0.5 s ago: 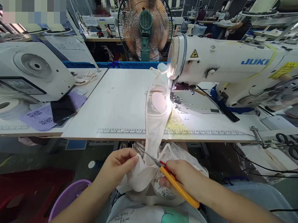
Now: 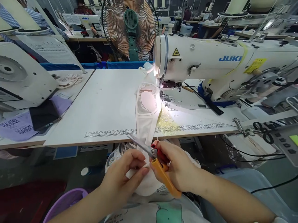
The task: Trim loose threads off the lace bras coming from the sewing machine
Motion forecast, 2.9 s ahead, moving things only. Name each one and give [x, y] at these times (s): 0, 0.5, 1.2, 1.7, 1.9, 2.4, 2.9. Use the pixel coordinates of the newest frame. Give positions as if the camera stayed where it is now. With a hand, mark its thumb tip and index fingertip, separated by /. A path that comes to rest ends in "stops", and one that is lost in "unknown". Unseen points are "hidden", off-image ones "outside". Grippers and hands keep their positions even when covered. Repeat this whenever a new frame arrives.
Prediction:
scissors with orange and red handles: [155, 159] [197, 142] [174, 161] [189, 160] [197, 146] [190, 139] [184, 155]
pale pink lace bra: [149, 177] [155, 174] [148, 177] [155, 175] [167, 178] [164, 172] [160, 170]
left hand: [144, 167]/[144, 163] [134, 163]/[134, 167] [124, 157]/[129, 157] [149, 152]/[153, 132] [163, 153]/[170, 132] [173, 145]/[166, 155] [169, 144]/[163, 151]
right hand: [152, 175]/[154, 162] [189, 147]/[192, 144] [169, 169]/[173, 162] [174, 169]/[179, 163] [176, 156]/[183, 149] [180, 153]/[181, 145] [186, 176]/[191, 164]

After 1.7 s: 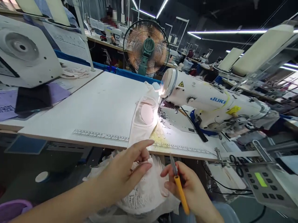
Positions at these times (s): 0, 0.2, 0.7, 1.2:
scissors with orange and red handles: [177, 180] [188, 166] [182, 158] [173, 173]
pale pink lace bra: [144, 189] [157, 192] [154, 187] [150, 185]
left hand: [144, 163]/[153, 144] [157, 167]/[168, 148] [166, 161]/[157, 170] [162, 160]/[154, 166]
right hand: [162, 186]/[167, 181] [168, 172]/[175, 166] [172, 170]/[172, 163] [174, 194]/[177, 185]

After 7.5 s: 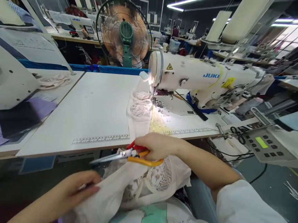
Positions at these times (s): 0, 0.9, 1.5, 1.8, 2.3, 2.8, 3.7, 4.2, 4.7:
scissors with orange and red handles: [130, 155] [127, 145] [125, 148] [148, 154] [146, 170] [146, 168] [181, 144] [153, 166] [165, 166]
pale pink lace bra: [144, 183] [149, 177] [151, 176] [140, 182] [136, 183] [136, 184] [148, 177] [142, 183] [137, 186]
left hand: [106, 187]/[105, 193] [131, 160]/[128, 161] [133, 157]/[133, 159] [126, 158]/[126, 163] [121, 159]/[121, 164] [122, 161]/[122, 166] [125, 171]/[128, 173] [125, 170]/[130, 176] [108, 172]/[115, 170]
right hand: [143, 160]/[143, 154] [138, 151]/[142, 146] [138, 154]/[141, 148] [144, 173]/[152, 159] [147, 188]/[158, 179] [141, 182]/[153, 178] [177, 149]/[177, 144] [155, 173]/[160, 168] [158, 173]/[165, 170]

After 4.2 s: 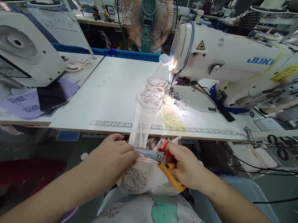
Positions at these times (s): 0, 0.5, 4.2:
scissors with orange and red handles: [162, 159] [174, 162] hidden
left hand: [133, 157]/[137, 163] [117, 155]/[124, 155] [160, 145]/[152, 152]

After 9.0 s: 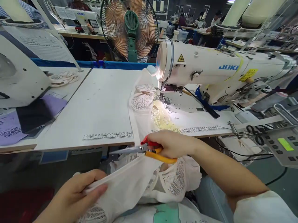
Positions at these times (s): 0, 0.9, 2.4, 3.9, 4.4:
scissors with orange and red handles: [147, 150] [135, 136] [153, 166] [204, 141] [164, 165]
pale pink lace bra: [140, 185] [157, 174] [142, 178] [159, 173] [156, 180]
left hand: [108, 183]/[107, 190] [133, 154]/[129, 161] [126, 151]/[127, 156] [134, 160]/[135, 163] [148, 168]/[150, 169]
right hand: [155, 154]/[153, 152] [146, 145]/[150, 138] [151, 185]/[163, 178] [195, 143]/[196, 141] [168, 173]/[168, 167]

